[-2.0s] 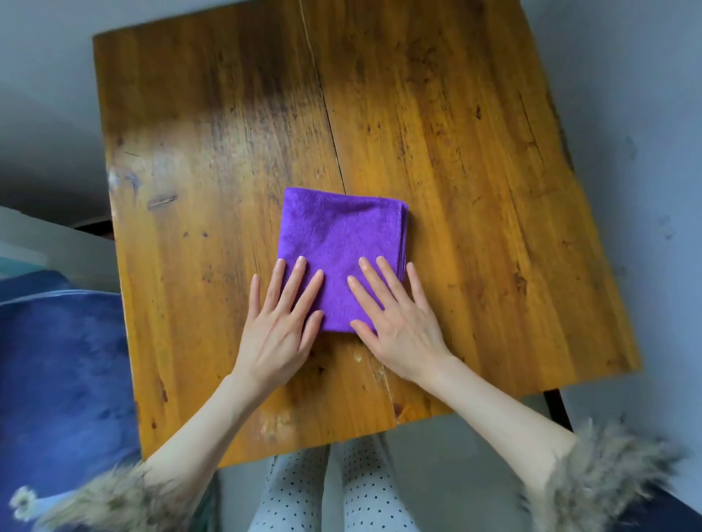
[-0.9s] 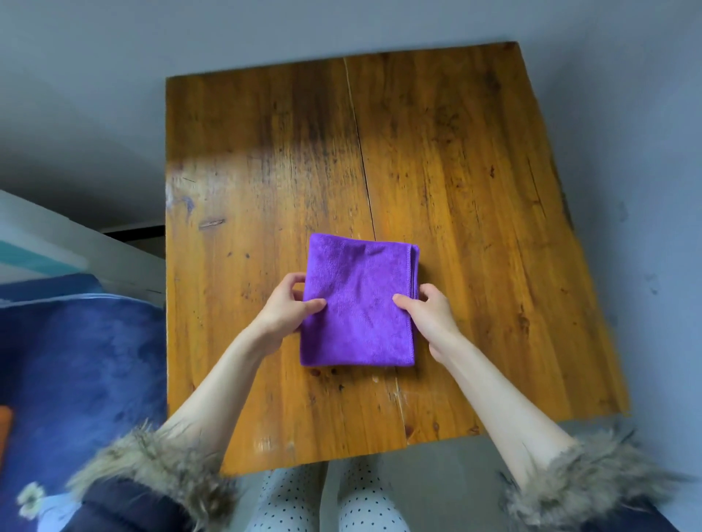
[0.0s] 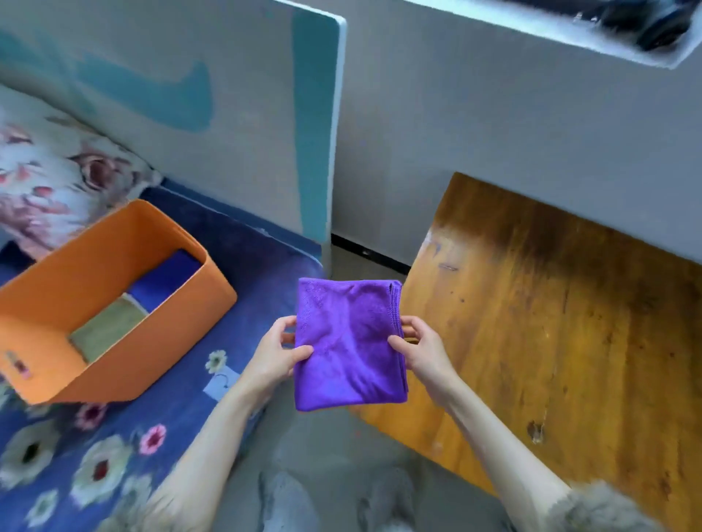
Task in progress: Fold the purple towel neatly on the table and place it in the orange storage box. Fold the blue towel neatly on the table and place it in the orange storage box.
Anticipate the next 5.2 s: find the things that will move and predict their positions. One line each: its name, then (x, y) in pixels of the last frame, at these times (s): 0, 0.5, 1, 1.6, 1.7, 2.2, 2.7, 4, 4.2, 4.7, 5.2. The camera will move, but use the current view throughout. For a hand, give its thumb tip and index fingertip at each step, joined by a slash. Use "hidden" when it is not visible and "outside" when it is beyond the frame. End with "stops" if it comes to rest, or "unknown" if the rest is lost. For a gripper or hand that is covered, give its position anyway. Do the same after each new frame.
purple towel: (350, 343) (124, 333) (131, 279) (166, 287) (167, 288) (167, 281) (167, 281) (167, 281) hidden hidden hidden
left hand: (311, 348)/(310, 323) (86, 352)/(76, 333) (109, 298)/(97, 292) (156, 305)/(144, 301) (155, 305)/(144, 305) (181, 313)/(147, 282) (162, 313)/(150, 290) outside/(407, 517) outside unknown
right hand: (390, 338)/(386, 325) (166, 309)/(154, 300) (148, 254)/(147, 249) (180, 265)/(186, 257) (183, 266)/(188, 256) (201, 291)/(169, 264) (181, 285)/(162, 263) outside outside unknown

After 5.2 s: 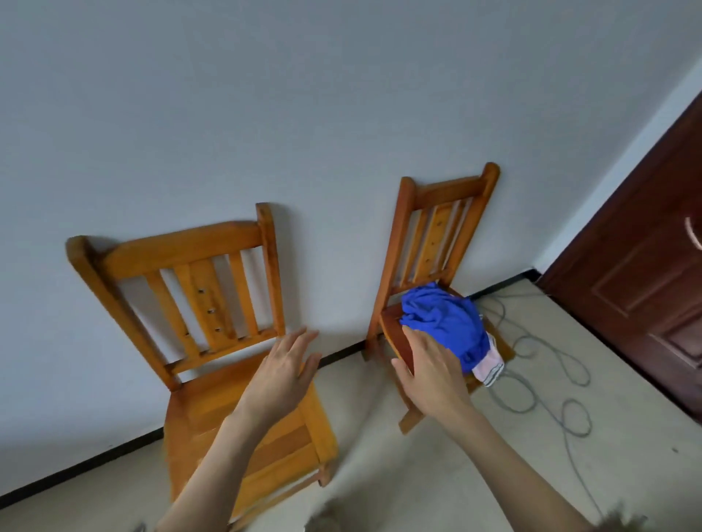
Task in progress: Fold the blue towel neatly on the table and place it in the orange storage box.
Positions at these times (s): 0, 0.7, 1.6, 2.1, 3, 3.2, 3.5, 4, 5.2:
blue towel: (448, 324) (448, 324) (446, 320) (464, 301) (398, 237) (348, 299) outside hidden hidden
left hand: (321, 351)/(319, 327) (442, 320)/(441, 313) (462, 351)/(455, 344) (441, 291)/(438, 289) (353, 223)/(356, 214) (263, 337)/(275, 319) outside unknown
right hand: (394, 354)/(406, 321) (489, 315)/(488, 304) (478, 332)/(477, 338) (480, 277)/(476, 278) (416, 179)/(419, 181) (371, 228)/(382, 226) (103, 507)/(135, 484) unknown

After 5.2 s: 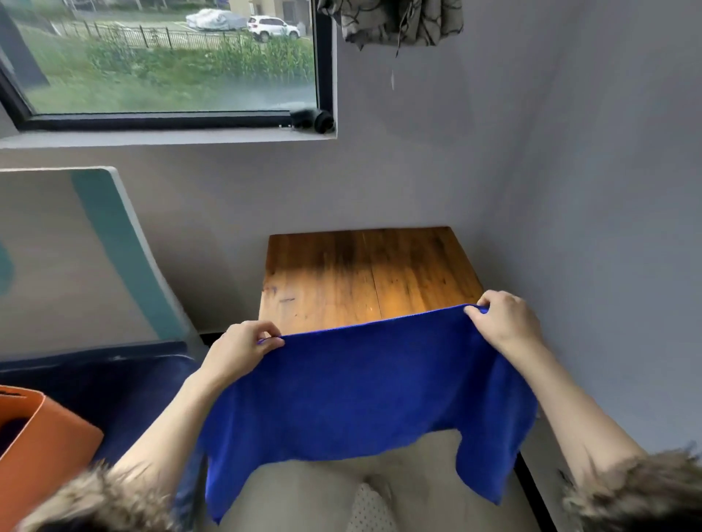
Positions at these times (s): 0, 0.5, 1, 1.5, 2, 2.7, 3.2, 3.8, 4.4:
blue towel: (367, 389) (375, 338) (365, 351) (362, 353) (357, 344) (368, 355) stops
left hand: (282, 337)/(280, 344) (306, 279)/(312, 282) (268, 334)/(270, 327) (286, 322)/(289, 318) (272, 307)/(276, 297) (298, 323)/(297, 310) (341, 326)/(343, 312) (411, 335)/(411, 322) (429, 332)/(425, 323)
right hand: (470, 303)/(480, 312) (441, 260)/(446, 264) (360, 324)/(367, 314) (324, 333)/(333, 318) (326, 332)/(333, 316) (325, 311)/(331, 294) (391, 310)/(398, 300) (465, 323)/(464, 308) (490, 345)/(495, 336)

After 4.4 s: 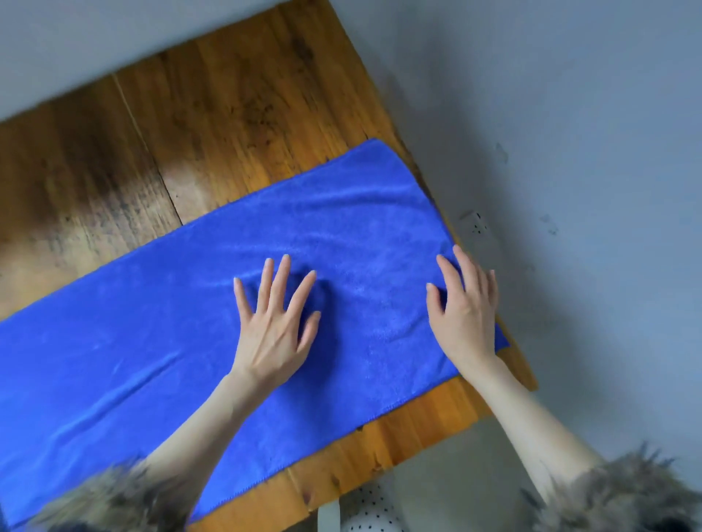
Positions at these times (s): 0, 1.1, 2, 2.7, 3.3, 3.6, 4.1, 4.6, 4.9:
blue towel: (236, 340) (296, 303) (342, 313) (359, 297) (215, 402) (232, 380) (273, 351) (270, 292) (265, 303)
left hand: (314, 312)/(309, 280) (457, 249)/(454, 247) (394, 140)/(401, 133) (353, 8)/outside outside outside (78, 426)/(100, 406) (128, 419)/(132, 406) (71, 422)/(79, 400)
right hand: (434, 287)/(441, 262) (490, 288)/(505, 293) (580, 271)/(567, 274) outside (282, 495)/(287, 508) outside (241, 505)/(258, 491) (302, 382)/(312, 377) (316, 482)/(321, 475)

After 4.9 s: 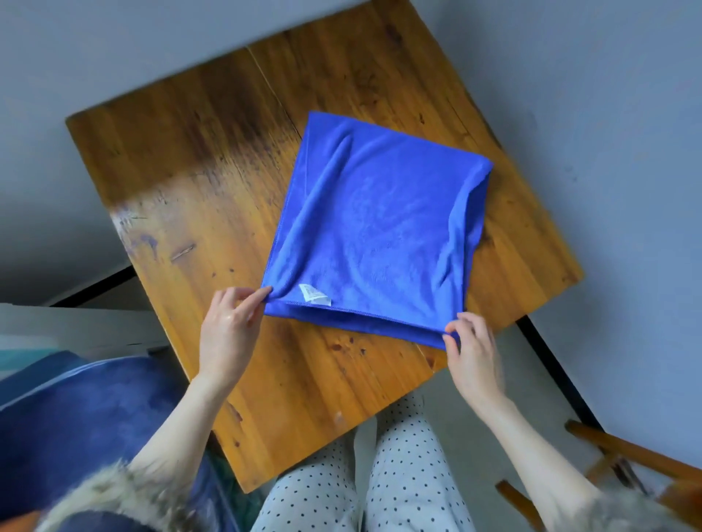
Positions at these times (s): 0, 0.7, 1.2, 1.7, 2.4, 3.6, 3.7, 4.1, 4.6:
blue towel: (375, 228) (378, 234) (380, 235) (381, 238) (391, 211) (246, 189) (213, 171) (131, 128) (31, 140)
left hand: (261, 305)/(264, 289) (265, 301)/(257, 309) (263, 303)/(258, 304) (264, 315)/(259, 312) (231, 210)/(229, 200) outside outside unknown
right hand: (449, 338)/(450, 335) (452, 343)/(452, 356) (453, 337)/(455, 338) (459, 344)/(460, 342) (528, 246)/(544, 231) outside outside outside outside

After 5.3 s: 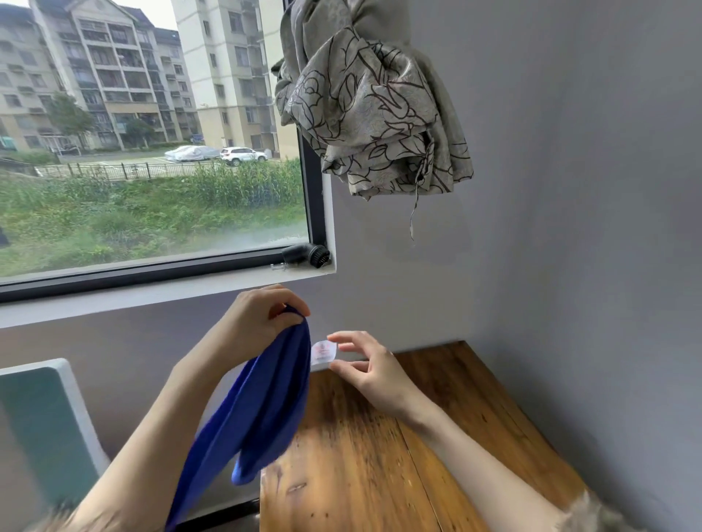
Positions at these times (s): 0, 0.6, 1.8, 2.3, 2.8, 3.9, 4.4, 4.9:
blue towel: (258, 400) (338, 435) (312, 410) (341, 432) (354, 428) outside outside (371, 528)
left hand: (295, 315)/(311, 318) (315, 326)/(327, 323) (215, 326)/(222, 318) (217, 351)/(227, 344) (232, 359)/(243, 350) outside (286, 520)/(292, 516) (286, 490)/(291, 488)
right hand: (330, 358)/(324, 337) (339, 360)/(335, 347) (429, 371)/(427, 369) (450, 349)/(446, 348) (455, 340)/(449, 329) outside (449, 474)/(450, 480) (433, 452)/(437, 455)

